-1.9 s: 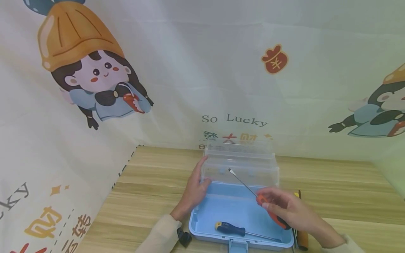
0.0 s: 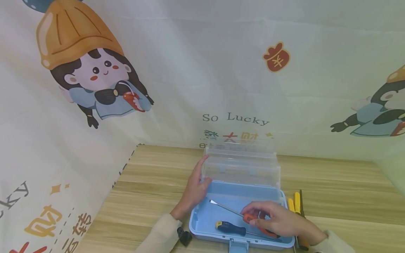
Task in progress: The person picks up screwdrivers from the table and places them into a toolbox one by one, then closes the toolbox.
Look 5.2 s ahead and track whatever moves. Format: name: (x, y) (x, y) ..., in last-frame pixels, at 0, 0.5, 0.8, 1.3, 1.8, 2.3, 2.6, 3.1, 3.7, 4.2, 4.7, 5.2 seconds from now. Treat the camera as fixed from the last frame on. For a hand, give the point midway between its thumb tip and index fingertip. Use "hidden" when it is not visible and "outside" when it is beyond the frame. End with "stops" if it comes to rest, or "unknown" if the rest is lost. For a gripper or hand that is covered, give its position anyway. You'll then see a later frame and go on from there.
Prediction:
right hand: (239, 211) (236, 213) (236, 213) (237, 214) (236, 215) (236, 217) (236, 218) (236, 218) (236, 216) (236, 212) (242, 213) (253, 211)

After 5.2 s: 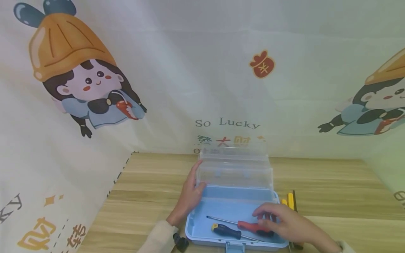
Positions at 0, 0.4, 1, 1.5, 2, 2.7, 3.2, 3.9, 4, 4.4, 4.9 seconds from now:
wooden-handled screwdriver: (296, 207) (296, 207) (296, 207) (296, 207) (296, 207) (298, 218) (300, 218) (301, 219) (300, 219) (300, 217) (299, 215)
right hand: (248, 213) (257, 210) (271, 202) (281, 198) (286, 204) (283, 210) (285, 209) (285, 206) stops

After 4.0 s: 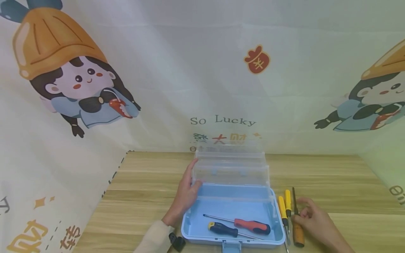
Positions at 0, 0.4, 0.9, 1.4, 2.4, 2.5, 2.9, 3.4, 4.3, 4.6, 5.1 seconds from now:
wooden-handled screwdriver: (296, 217) (295, 216) (294, 213) (294, 209) (296, 204) (296, 204) (295, 203) (295, 200) (296, 194) (294, 193) (284, 192)
right hand: (282, 203) (283, 203) (284, 202) (284, 199) (288, 192) (287, 192) (287, 191) (288, 188) (288, 181) (286, 178) (280, 177)

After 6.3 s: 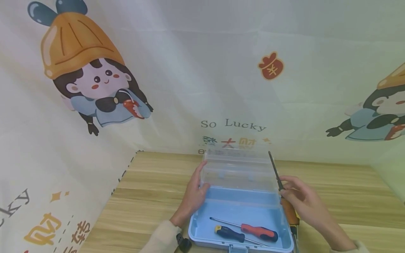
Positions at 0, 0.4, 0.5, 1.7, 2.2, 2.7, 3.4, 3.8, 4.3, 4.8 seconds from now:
wooden-handled screwdriver: (282, 189) (277, 189) (276, 189) (260, 205) (251, 219) (247, 226) (246, 230) (246, 232) stops
right hand: (269, 180) (264, 181) (263, 181) (248, 195) (240, 209) (237, 219) (238, 224) (238, 225) (238, 225) (238, 222)

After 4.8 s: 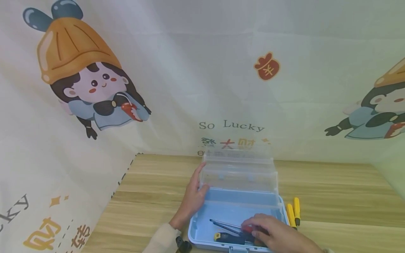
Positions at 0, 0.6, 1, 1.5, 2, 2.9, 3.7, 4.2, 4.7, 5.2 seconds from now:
right hand: (238, 223) (241, 220) (248, 216) (258, 212) (268, 206) (285, 195) stops

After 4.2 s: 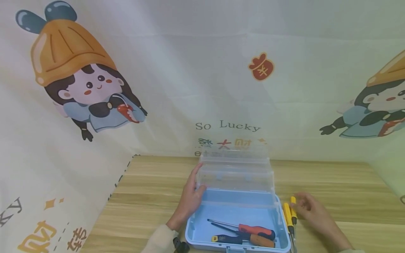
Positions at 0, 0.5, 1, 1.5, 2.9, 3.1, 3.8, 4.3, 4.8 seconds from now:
yellow-handled screwdriver: (294, 214) (293, 214) (294, 214) (293, 214) (296, 212) (298, 212) (297, 211) (297, 208) (297, 200)
right hand: (281, 194) (280, 195) (281, 194) (280, 193) (287, 191) (288, 191) (286, 188) (286, 185) (286, 179)

